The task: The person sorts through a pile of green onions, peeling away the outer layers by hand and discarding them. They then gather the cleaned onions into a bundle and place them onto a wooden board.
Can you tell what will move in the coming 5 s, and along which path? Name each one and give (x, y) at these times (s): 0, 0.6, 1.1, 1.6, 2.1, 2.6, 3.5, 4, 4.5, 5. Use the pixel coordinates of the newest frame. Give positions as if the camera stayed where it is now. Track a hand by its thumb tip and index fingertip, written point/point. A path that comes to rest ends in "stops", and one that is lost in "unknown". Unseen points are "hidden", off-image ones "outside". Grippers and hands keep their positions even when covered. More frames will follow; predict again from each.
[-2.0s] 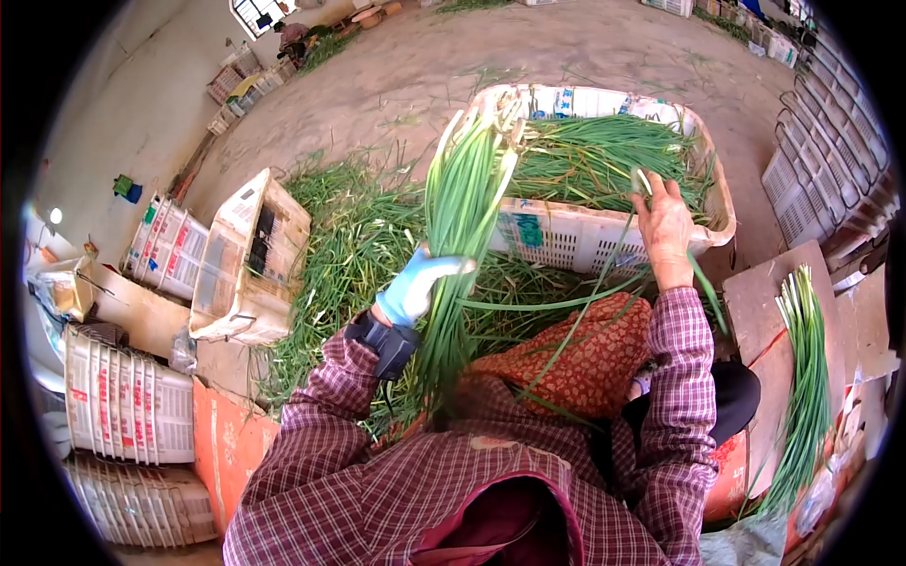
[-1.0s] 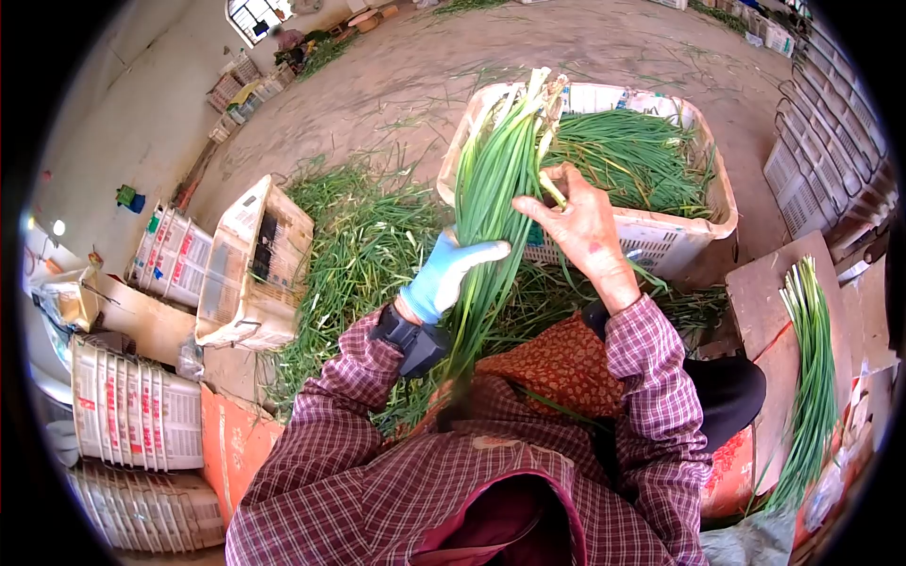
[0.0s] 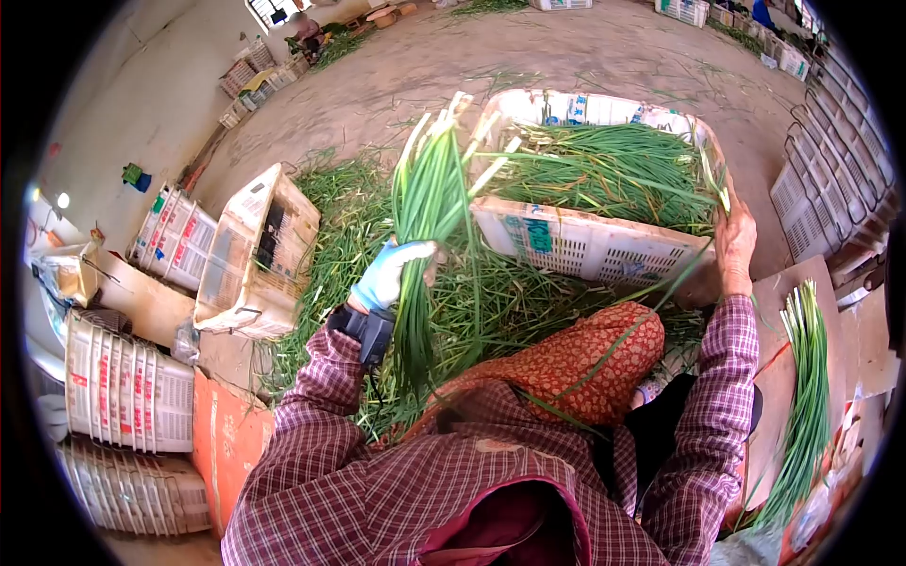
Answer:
bunch of green onions: (428, 219) (482, 223) (467, 221) (490, 215) (462, 226) (450, 220) (466, 238) (492, 239) (486, 219) (491, 216)
bundle of peeled green onions: (712, 212) (582, 186) (596, 179) (563, 202) (612, 199) (687, 205) (676, 204) (597, 204) (593, 224) (590, 219)
left hand: (431, 240)/(442, 242) (477, 260)/(489, 250) (464, 251)/(479, 268) (497, 252)/(512, 253) (475, 253)/(487, 246) (463, 247)/(477, 238) (476, 272)/(479, 271) (491, 267)/(511, 268) (504, 248)/(512, 246) (507, 246)/(517, 242)
right hand: (719, 201)/(720, 187) (572, 179)/(578, 165) (561, 169)/(567, 164) (530, 195)/(536, 186) (578, 186)/(597, 184) (744, 134)/(730, 124) (638, 166)/(650, 149) (559, 170)/(563, 170) (551, 191)/(545, 186) (554, 188)/(547, 185)

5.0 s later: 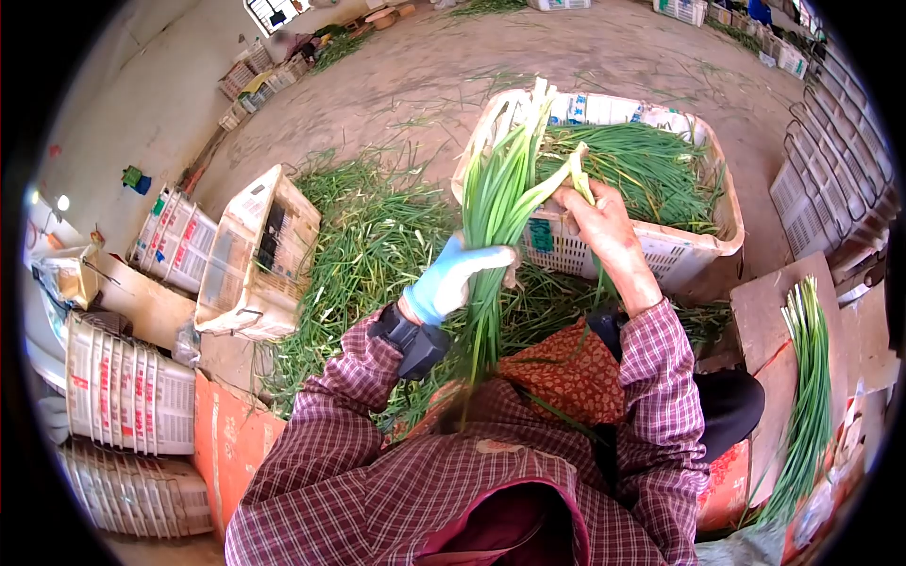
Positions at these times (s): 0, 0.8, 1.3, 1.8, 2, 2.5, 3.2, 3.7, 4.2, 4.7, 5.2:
bunch of green onions: (494, 216) (493, 227) (490, 223) (493, 208) (470, 207) (490, 207) (490, 208) (462, 213) (483, 208) (473, 216) (490, 224)
bundle of peeled green onions: (592, 219) (604, 232) (586, 231) (582, 227) (620, 199) (571, 229) (565, 238) (630, 223) (579, 213) (602, 234) (558, 235)
left hand: (510, 246)/(520, 242) (504, 257)/(512, 245) (489, 247)/(516, 246) (510, 238)/(521, 216) (487, 229)/(499, 224) (508, 231)/(518, 216) (509, 232)/(522, 217) (483, 242)/(491, 234) (505, 237)/(513, 211) (494, 233)/(494, 215) (509, 250)/(505, 224)
right hand: (556, 189)/(549, 186) (584, 159)/(579, 173) (544, 184)/(541, 185) (538, 198)/(544, 199) (585, 186)/(593, 174) (533, 192)/(540, 200) (523, 229)/(523, 216) (601, 202)/(607, 180) (553, 188)/(548, 178) (586, 149)/(587, 133) (519, 170)/(545, 160)

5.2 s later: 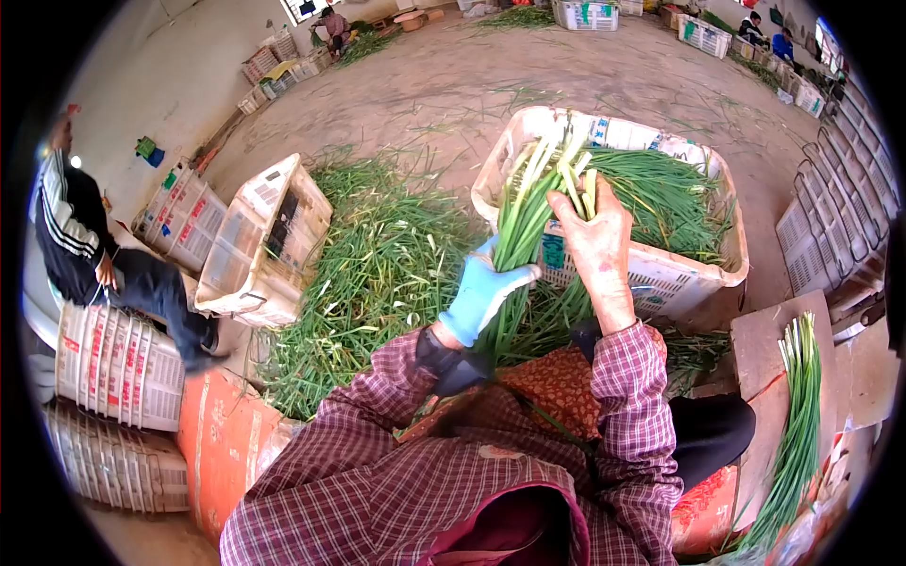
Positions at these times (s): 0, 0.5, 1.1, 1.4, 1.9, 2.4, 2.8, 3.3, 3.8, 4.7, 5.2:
bunch of green onions: (518, 238) (514, 231) (484, 224) (490, 228) (473, 229) (482, 236) (484, 243) (446, 247) (480, 251) (478, 245) (479, 260)
bundle of peeled green onions: (583, 255) (593, 270) (617, 271) (608, 245) (639, 247) (566, 272) (573, 268) (630, 256) (564, 271) (568, 268) (556, 282)
left hand: (535, 264)/(532, 239) (526, 253)/(538, 250) (496, 245)/(504, 250) (503, 252)/(512, 243) (490, 247)/(495, 239) (501, 253)/(504, 253) (499, 254)/(505, 253) (465, 258)/(465, 238) (495, 274)/(499, 248) (486, 265)/(497, 244) (495, 235)/(498, 217)
right hand: (555, 190)/(578, 183) (560, 209)/(566, 202) (595, 209)/(601, 198) (563, 213)/(578, 203) (662, 176)/(655, 166) (551, 185)/(552, 174) (550, 189)/(561, 182) (608, 184)/(617, 178) (539, 190)/(542, 189) (533, 195)/(537, 194) (518, 227)/(520, 222)

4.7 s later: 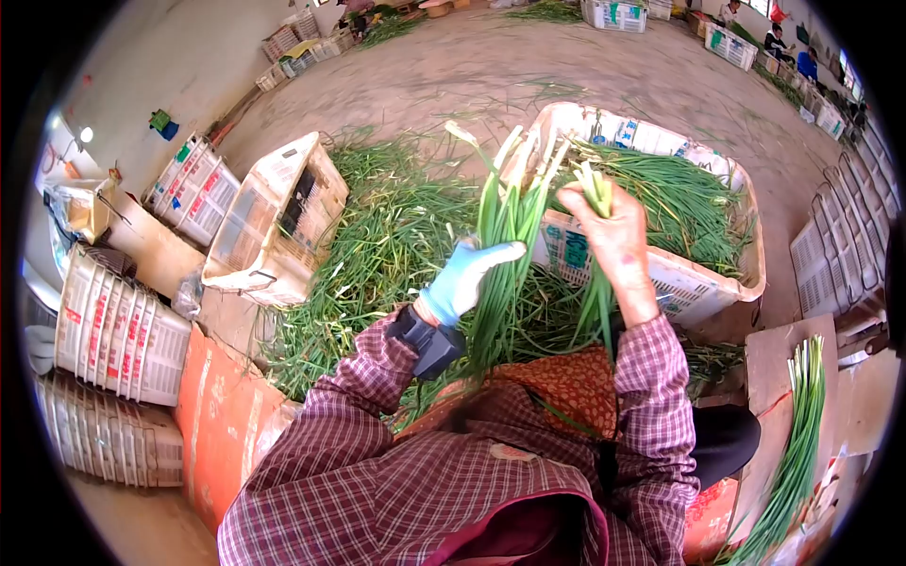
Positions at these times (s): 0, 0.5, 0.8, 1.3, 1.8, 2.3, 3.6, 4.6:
bunch of green onions: (505, 238) (507, 253) (475, 218) (490, 259) (502, 252) (459, 254) (415, 221) (473, 240)
bundle of peeled green onions: (599, 269) (584, 282) (561, 287) (567, 288) (595, 265) (642, 268) (612, 260) (609, 272)
left hand: (513, 259)/(525, 237) (526, 228)/(530, 211) (494, 195)/(495, 192) (509, 243)/(519, 247) (527, 261)/(527, 253) (476, 267)/(484, 253) (440, 220)/(438, 217) (497, 234)/(505, 234)
right hand: (569, 191)/(573, 190) (550, 222)/(551, 218) (540, 247)/(543, 237) (552, 221)/(553, 222) (553, 220)/(565, 204) (622, 207)/(635, 192) (584, 170)/(592, 168) (576, 211)/(582, 207)

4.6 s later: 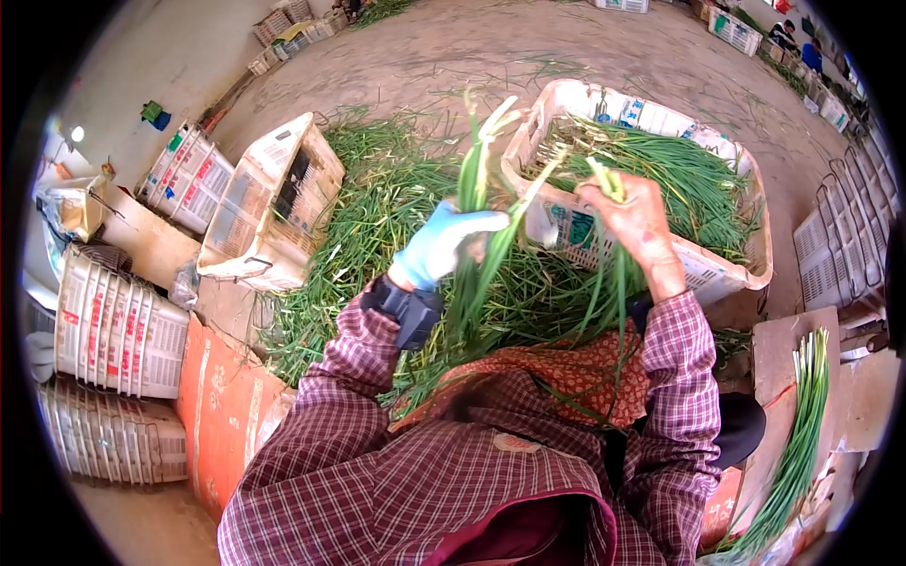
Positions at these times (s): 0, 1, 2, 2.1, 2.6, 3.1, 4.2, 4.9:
bunch of green onions: (473, 219) (442, 210) (443, 204) (451, 200) (508, 236) (489, 226) (442, 224) (484, 194)
bundle of peeled green onions: (617, 255) (616, 258) (600, 258) (592, 254) (564, 255) (620, 250) (693, 242) (593, 247)
left hand: (499, 214)/(507, 213) (468, 201)/(475, 197) (462, 203)/(464, 204) (471, 205)/(472, 204) (515, 215)/(522, 215) (501, 221)/(504, 202) (438, 185)/(443, 178) (499, 197)/(508, 189)
right hand: (583, 189)/(590, 186) (603, 190)/(601, 182) (561, 199)/(566, 196) (550, 191)/(566, 190) (535, 185)/(541, 190) (598, 183)/(618, 177) (711, 174)/(717, 161) (636, 162)/(629, 156)

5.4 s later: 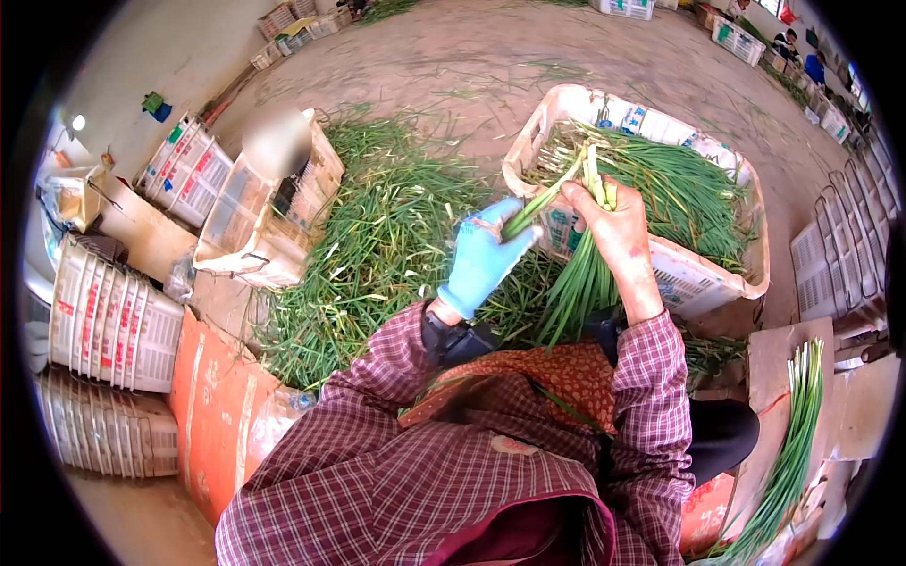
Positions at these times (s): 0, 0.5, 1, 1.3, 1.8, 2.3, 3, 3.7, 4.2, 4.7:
bunch of green onions: (521, 221) (490, 196) (536, 223) hidden hidden hidden hidden hidden hidden hidden
bundle of peeled green onions: (587, 265) (622, 277) (597, 254) (631, 255) (613, 246) (621, 244) (570, 279) (558, 288) (544, 273) (534, 276)
left hand: (539, 222)/(530, 216) (496, 186)/(493, 186) (524, 252)/(519, 244) (410, 325)/(411, 300) (538, 248)/(543, 231) (537, 254)/(537, 226) (615, 264)/(608, 161) (583, 299)/(592, 267) (570, 260)/(576, 231) (557, 261)/(565, 243)
right hand: (566, 185)/(570, 186) (591, 209)/(614, 210) (579, 158)/(580, 164) (664, 135)/(654, 140) (664, 133)/(657, 133) (692, 147)/(684, 142) (597, 168)/(589, 161) (696, 173)/(689, 182) (577, 228)/(583, 224) (601, 207)/(606, 211)

